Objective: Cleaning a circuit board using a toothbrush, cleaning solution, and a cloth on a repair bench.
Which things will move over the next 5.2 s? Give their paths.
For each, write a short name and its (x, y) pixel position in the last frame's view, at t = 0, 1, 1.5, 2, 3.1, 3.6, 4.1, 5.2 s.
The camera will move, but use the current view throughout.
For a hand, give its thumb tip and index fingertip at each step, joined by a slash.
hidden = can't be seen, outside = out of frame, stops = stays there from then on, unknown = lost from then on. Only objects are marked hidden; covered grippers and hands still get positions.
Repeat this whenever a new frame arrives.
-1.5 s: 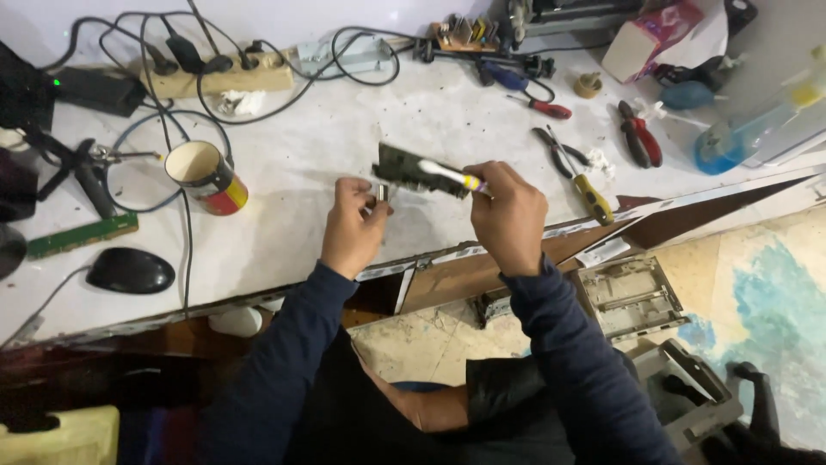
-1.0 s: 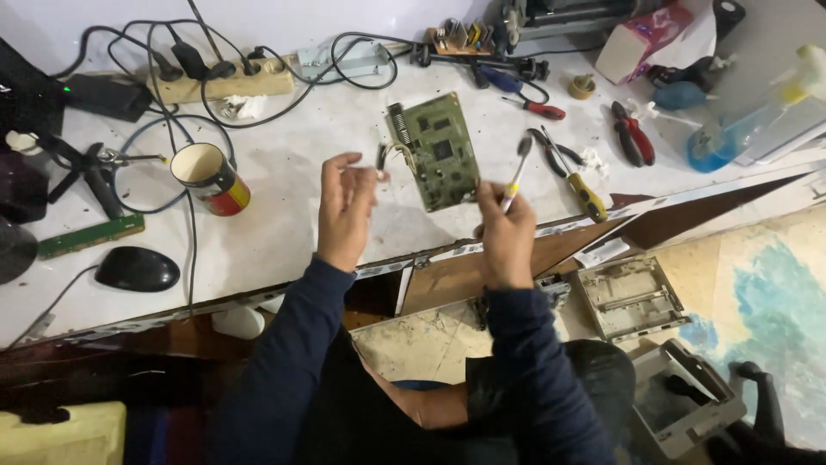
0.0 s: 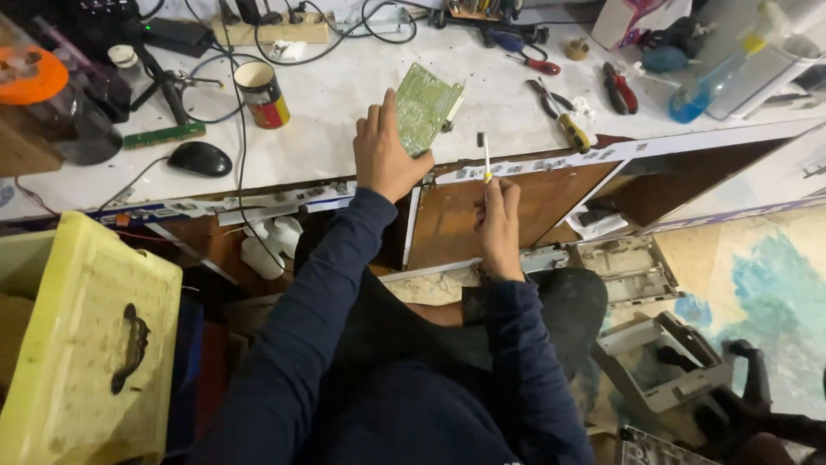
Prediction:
green circuit board: (425, 108) (416, 127) (426, 125) (455, 144) (430, 127) (422, 136) (401, 133) (396, 129)
white and yellow toothbrush: (488, 174) (445, 136) (459, 184) (533, 167) (471, 175) (470, 173) (446, 176) (464, 167)
left hand: (424, 155)/(391, 92) (429, 169)/(388, 115) (462, 164)/(418, 126) (402, 199)/(400, 137) (405, 164)/(407, 140) (392, 173)/(398, 166) (377, 168)/(383, 163) (385, 164)/(387, 158)
right hand: (495, 182)/(488, 183) (453, 143)/(455, 144) (470, 173)/(442, 195) (500, 165)/(500, 164) (429, 174)/(438, 183) (464, 180)/(453, 170) (446, 181)/(442, 172) (472, 177)/(463, 168)

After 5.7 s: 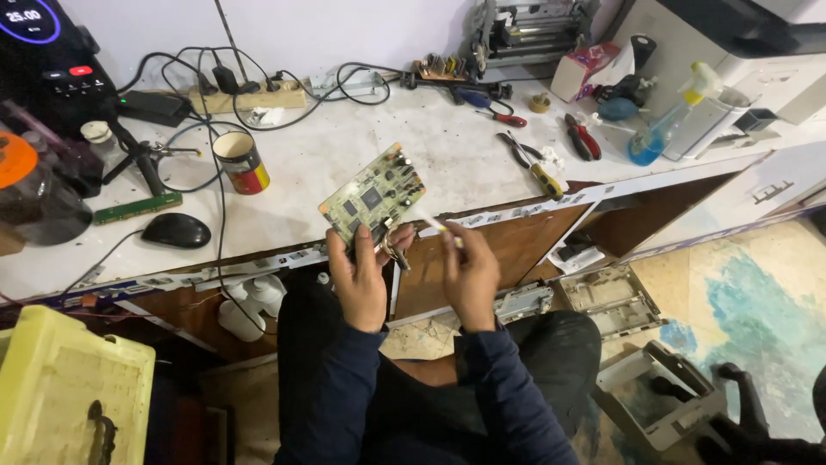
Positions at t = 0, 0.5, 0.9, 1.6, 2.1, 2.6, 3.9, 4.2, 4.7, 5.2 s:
green circuit board: (373, 198) (377, 198) (377, 200) (385, 204) (382, 204) (317, 196) (371, 200) (382, 203) (301, 206) (306, 199)
white and yellow toothbrush: (445, 231) (462, 216) (462, 214) (441, 203) (414, 224) (457, 227) (455, 222) (458, 211) (543, 156) (559, 144)
left hand: (371, 226)/(376, 227) (367, 232)/(371, 231) (378, 228)/(377, 222) (365, 231)/(339, 229) (370, 224)/(370, 230) (285, 222)/(304, 211) (329, 225)/(346, 211) (337, 227)/(338, 216) (264, 209)/(281, 203) (285, 193)/(276, 220)
right hand: (446, 236)/(443, 226) (470, 222)/(467, 211) (454, 210)/(457, 205) (446, 207)/(445, 203) (411, 231)/(419, 227) (460, 236)/(466, 233) (443, 226)/(434, 227) (441, 206)/(441, 233) (550, 169)/(556, 162) (591, 118)/(590, 124)

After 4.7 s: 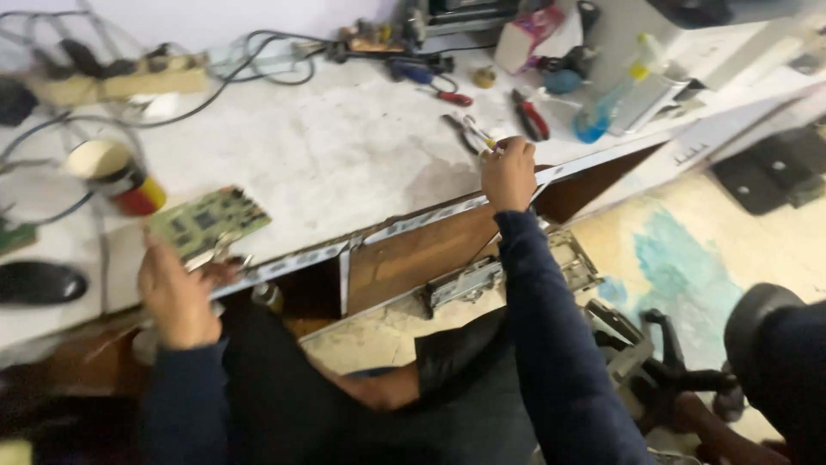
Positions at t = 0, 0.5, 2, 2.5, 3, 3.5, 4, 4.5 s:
green circuit board: (209, 222) (215, 213) (219, 200) (220, 200) (210, 203) stops
white and yellow toothbrush: (488, 139) (502, 124) stops
crumpled white tissue: (155, 106) (155, 106) (155, 106) (155, 100) (310, 97) (367, 160) stops
small white tissue scrap: (497, 136) (497, 136) (497, 136) (497, 136) (497, 136) (497, 136) (402, 145) hidden
left hand: (156, 238)/(180, 224) (183, 214)/(177, 246) (221, 195)/(157, 199) (204, 202)/(151, 217) (179, 219)/(142, 213) (172, 224)/(145, 227) (153, 234)/(141, 237) (139, 222)/(137, 220)
right hand: (496, 155)/(502, 147) (534, 94)/(533, 101) (500, 90)/(524, 66) (156, 101)/(143, 83) (288, 102)/(288, 101) (509, 99)/(497, 83) (409, 144)/(396, 126) (599, 63)/(648, 79)

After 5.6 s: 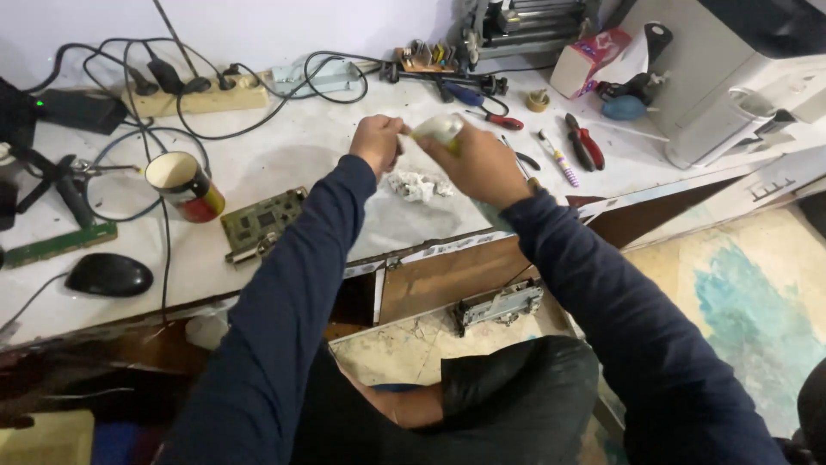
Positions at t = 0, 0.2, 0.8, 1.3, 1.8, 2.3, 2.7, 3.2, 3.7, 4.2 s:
spray bottle of blue cleaner: (467, 171) (472, 179) (475, 208) (467, 208) (479, 217) (474, 223) (404, 259) (371, 279) (365, 272) (376, 259)
left hand: (400, 118)/(407, 131) (420, 127)/(399, 158) (415, 123)/(406, 141) (421, 134)/(419, 158) (408, 166)/(411, 163) (409, 189)/(408, 168) (428, 226)/(424, 203) (401, 237)/(398, 251) (393, 228)/(386, 236) (416, 206)/(381, 200)
right hand: (414, 144)/(439, 138) (425, 149)/(450, 146) (433, 169)/(447, 175) (418, 164)/(432, 186) (424, 173)/(443, 193) (429, 169)/(443, 184) (407, 181)/(396, 205) (402, 183)/(395, 192) (400, 205)/(400, 191) (411, 205)/(402, 192)

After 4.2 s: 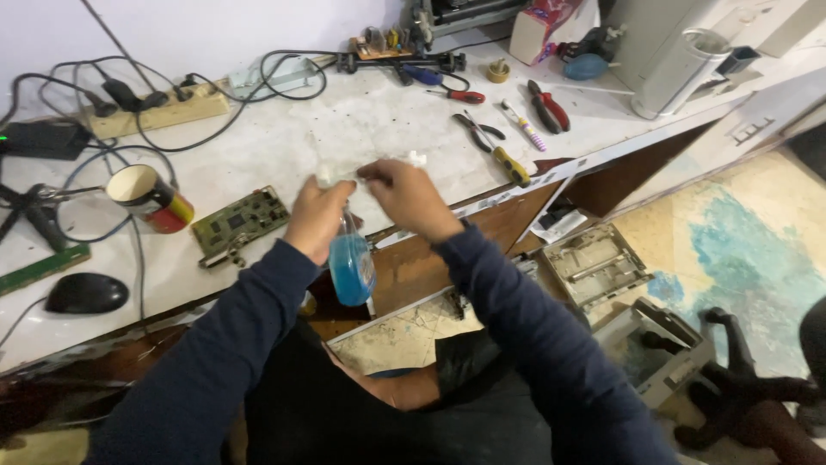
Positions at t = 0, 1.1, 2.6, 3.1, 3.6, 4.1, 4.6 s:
spray bottle of blue cleaner: (345, 243) (635, 78) (622, 75) stops
crumpled white tissue: (381, 170) (381, 170) (391, 154) (375, 153) (377, 122) (366, 171) (311, 114)
left hand: (372, 183)/(343, 185) (363, 118)/(330, 130) (215, 144)/(214, 112) (81, 221)/(82, 194) (106, 251)/(81, 233) (116, 237)/(101, 220) (131, 235)/(115, 214)
right hand: (369, 184)/(360, 173) (616, 86)/(643, 75) (404, 148)/(401, 137) (387, 154)/(384, 148) (386, 120)/(382, 115) (387, 167)/(368, 164) (320, 111)/(315, 107)

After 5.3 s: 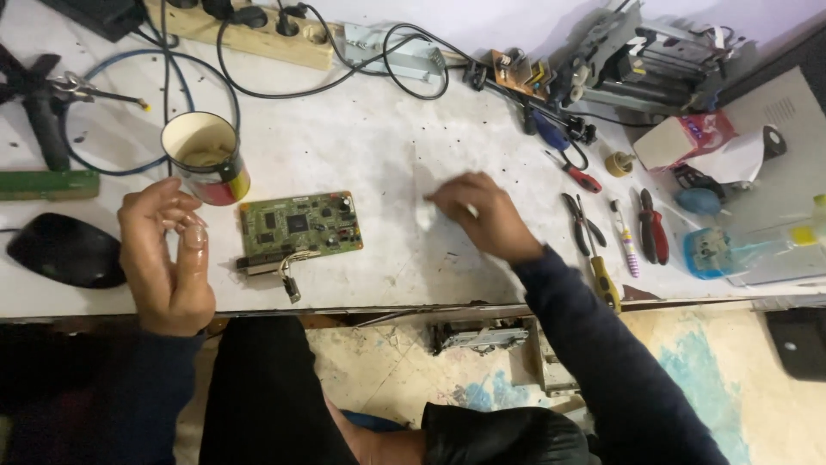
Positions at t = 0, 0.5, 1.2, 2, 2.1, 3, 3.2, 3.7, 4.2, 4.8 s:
crumpled white tissue: (426, 214) (413, 247) (532, 247) (526, 232) (568, 225) (567, 183) (541, 162) (453, 252) (445, 264) (434, 273)
left hand: (190, 227)/(176, 185) (190, 221)/(177, 179) (194, 216)/(180, 177) (193, 213)/(187, 181) (193, 216)/(189, 180) (199, 209)/(203, 191) (200, 211)/(202, 187) (192, 213)/(193, 189) (188, 216)/(197, 195) (198, 211)/(199, 198)
right hand: (443, 204)/(430, 200) (413, 241)/(402, 238) (547, 256)/(547, 244) (523, 234)/(526, 228) (565, 226)/(571, 225) (573, 187)/(573, 182) (541, 162)/(543, 165) (462, 270)/(462, 248) (448, 287)/(445, 247) (458, 290)/(429, 264)

